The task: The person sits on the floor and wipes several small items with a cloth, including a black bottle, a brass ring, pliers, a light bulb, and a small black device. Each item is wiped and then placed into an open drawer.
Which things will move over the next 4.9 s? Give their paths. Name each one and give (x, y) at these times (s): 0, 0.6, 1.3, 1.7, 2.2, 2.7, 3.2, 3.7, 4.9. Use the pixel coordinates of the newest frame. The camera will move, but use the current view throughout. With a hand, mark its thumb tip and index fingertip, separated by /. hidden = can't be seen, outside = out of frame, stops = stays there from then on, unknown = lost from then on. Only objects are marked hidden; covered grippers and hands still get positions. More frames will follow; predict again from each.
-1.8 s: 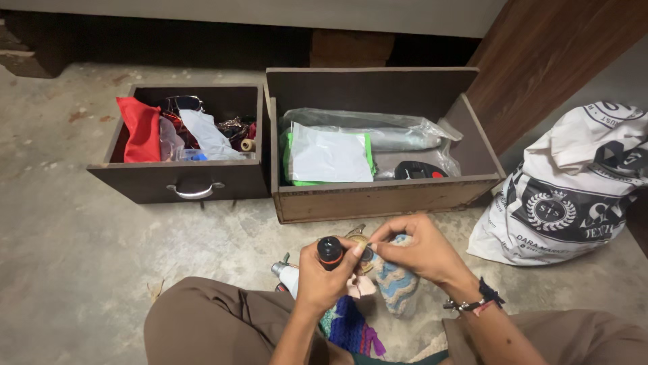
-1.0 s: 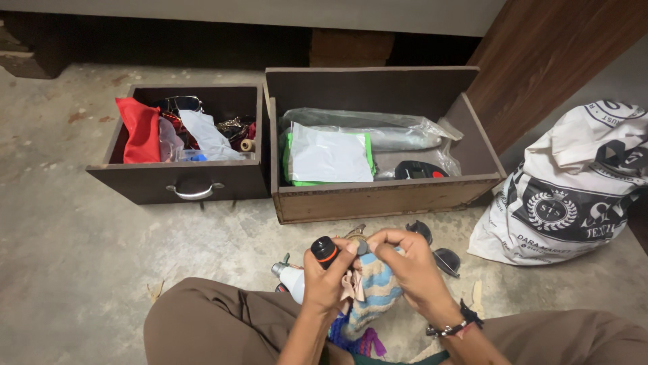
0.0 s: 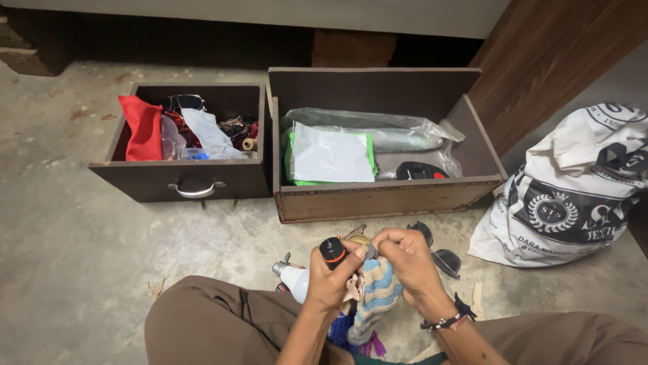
black bottle with orange band: (333, 252) (333, 252) (327, 247) (339, 252) (360, 256) (356, 262) (358, 266) (350, 256) (357, 262)
blue and beige striped cloth: (376, 294) (377, 292) (382, 274) (391, 286) (396, 282) (396, 285) (403, 287) (398, 274) (400, 286)
small pale pink cloth: (353, 287) (353, 289) (350, 284) (359, 290) hidden hidden hidden (354, 293) (342, 311)
small dark round cap: (370, 250) (370, 250) (364, 243) (370, 241) (377, 239) (373, 249) hidden hidden hidden
left hand: (363, 253)/(365, 254) (363, 252)/(363, 255) (355, 243)/(355, 254) (369, 248)/(368, 254) (375, 266)/(362, 235) (372, 270)/(366, 243) (361, 274)/(363, 247) (371, 271)/(370, 254) (369, 283)/(372, 278)
right hand: (377, 246)/(370, 254) (379, 246)/(373, 255) (372, 254)/(368, 234) (378, 249)/(368, 239) (387, 245)/(375, 234) (380, 258)/(370, 240) (378, 263)/(374, 256) (382, 251)/(368, 230) (375, 258)/(367, 247)

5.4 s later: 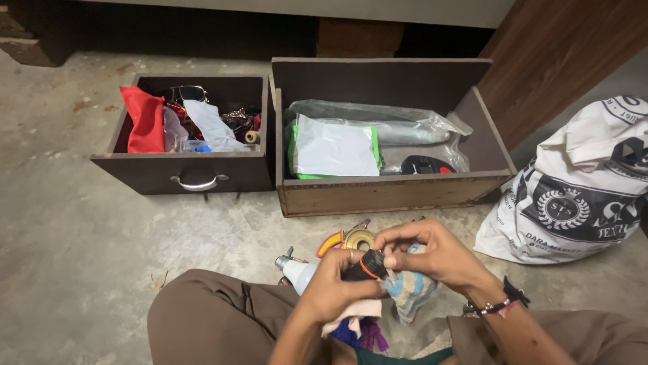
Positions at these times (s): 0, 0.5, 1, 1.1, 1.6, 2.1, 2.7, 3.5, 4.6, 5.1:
black bottle with orange band: (367, 267) (357, 262) (353, 266) (354, 268) (349, 263) (349, 258) (355, 259) (334, 258) (331, 242) (287, 221)
blue and beige striped cloth: (409, 289) (393, 286) (384, 297) (385, 301) (377, 306) (378, 318) (381, 301) (338, 232) (343, 223) (395, 233)
small pale pink cloth: (356, 312) hidden hidden hidden hidden hidden hidden hidden hidden (329, 242)
left hand: (385, 288)/(385, 277) (356, 265)/(353, 246) (353, 259)/(351, 247) (352, 259)/(348, 243) (355, 255)/(343, 238) (344, 253)/(343, 235) (353, 252)/(348, 237) (355, 252)/(345, 249) (350, 244)/(339, 234) (293, 209)/(325, 210)
right hand: (386, 263)/(376, 251) (383, 269)/(373, 246) (371, 282)/(373, 261) (369, 284)/(373, 268) (359, 276)/(370, 269) (355, 267)/(362, 282) (368, 265)/(367, 253) (347, 258)/(338, 232) (350, 243)/(347, 226) (425, 213)/(423, 200)

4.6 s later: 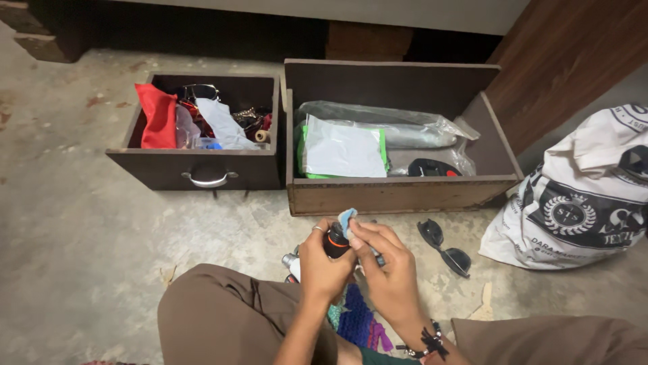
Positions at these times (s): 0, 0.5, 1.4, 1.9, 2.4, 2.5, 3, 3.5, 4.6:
black bottle with orange band: (336, 241) (293, 221) (377, 237) (386, 230) (386, 163) (386, 153) (400, 133) hidden hidden
blue and beige striped cloth: (348, 223) (399, 233) (387, 280) (404, 277) (462, 221) (477, 214) (473, 207) (476, 190) (445, 202)
small pale pink cloth: hidden (334, 242) (354, 234) (370, 251) (396, 165) (404, 154) (398, 125) (414, 151) (405, 157)
left hand: (355, 244)/(344, 234) (300, 209)/(330, 210) (371, 263)/(343, 200) (384, 256)/(381, 231) (396, 167)/(386, 147) (397, 159)/(397, 149) (404, 144)/(391, 137) (413, 153)/(401, 149) (373, 197)/(367, 178)
right hand: (355, 243)/(352, 225) (429, 215)/(427, 202) (365, 249)/(368, 216) (392, 247)/(385, 217) (519, 172)/(507, 177) (535, 170)/(525, 173) (527, 173)/(514, 174) (526, 162)/(507, 158) (485, 183)/(480, 175)

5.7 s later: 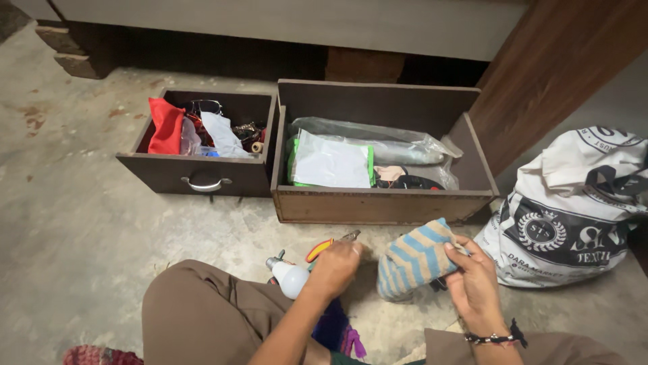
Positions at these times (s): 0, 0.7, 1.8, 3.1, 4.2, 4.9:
blue and beige striped cloth: (416, 260) (415, 260) (408, 265) (386, 281) (383, 289) (381, 305)
brass ring: hidden (358, 239) (364, 228) (363, 230) (367, 239) (352, 258)
left hand: (352, 261)/(357, 250) (348, 237)/(342, 237) (348, 242)/(354, 225) (348, 247)/(351, 227) (360, 266)/(361, 236) (354, 280)/(348, 219)
right hand: (449, 246)/(446, 237) (449, 248)/(447, 239) (423, 244)/(421, 231) (383, 251)/(382, 246) (376, 241)/(372, 227) (378, 263)/(370, 246)

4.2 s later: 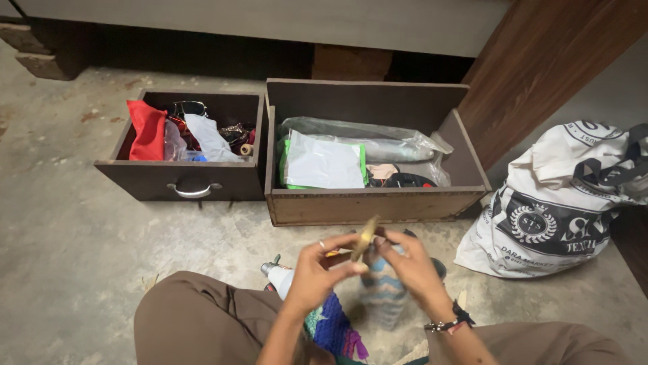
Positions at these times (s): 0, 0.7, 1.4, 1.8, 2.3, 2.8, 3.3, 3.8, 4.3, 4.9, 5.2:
blue and beige striped cloth: (384, 289) (382, 305) (328, 241) (342, 242) (373, 269) (341, 233) (324, 261) (350, 230) (383, 318) (379, 313) (365, 302)
brass ring: (364, 239) (351, 260) (324, 272) (332, 254) (316, 248) (333, 258) (326, 244) (335, 253) (324, 245) (328, 242) (349, 258)
left hand: (361, 268)/(359, 238) (356, 283)/(346, 220) (301, 255)/(331, 245) (330, 275)/(333, 232) (298, 260)/(324, 217) (313, 258)/(343, 241) (309, 260)/(334, 232) (311, 257)/(335, 237) (327, 272)/(319, 216) (344, 272)/(323, 210) (347, 289)/(358, 235)
right hand: (375, 242)/(369, 227) (377, 263)/(368, 246) (349, 270)/(325, 246) (355, 263)/(344, 238) (399, 248)/(385, 224) (361, 247)/(343, 227) (350, 284)/(324, 269) (373, 250)/(347, 229) (370, 269)/(344, 259) (381, 265)/(353, 257) (362, 263)/(352, 249)

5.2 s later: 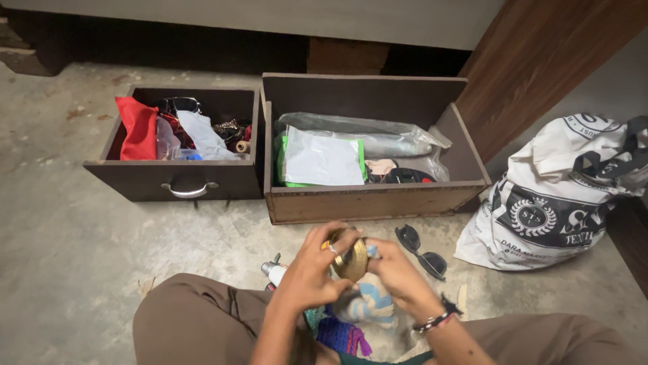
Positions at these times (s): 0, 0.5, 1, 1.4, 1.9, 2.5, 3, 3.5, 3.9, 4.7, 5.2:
blue and beige striped cloth: (367, 299) (367, 250) (354, 291) (360, 276) (321, 255) (320, 246) (338, 245) (329, 250) (324, 232) (324, 216) (368, 264)
brass ring: (350, 257) (323, 250) (314, 237) (338, 241) (340, 230) (333, 223) (319, 243) (321, 238) (318, 250) (312, 244) (307, 236)
left hand: (348, 287)/(359, 233) (316, 285)/(318, 215) (308, 256)/(306, 214) (325, 255)/(338, 229) (310, 242)/(346, 234) (303, 233)/(338, 223) (294, 239)/(337, 225) (291, 231)/(332, 223) (294, 232)/(325, 223) (295, 238)/(323, 222) (276, 232)/(315, 215)
right hand: (362, 261)/(352, 246) (379, 256)/(365, 234) (374, 243)/(372, 225) (368, 238)/(368, 224) (342, 277)/(323, 251) (343, 264)/(324, 234) (331, 270)/(333, 241) (347, 268)/(320, 245) (345, 249)/(322, 228) (332, 237)/(316, 208) (387, 226)/(377, 209)

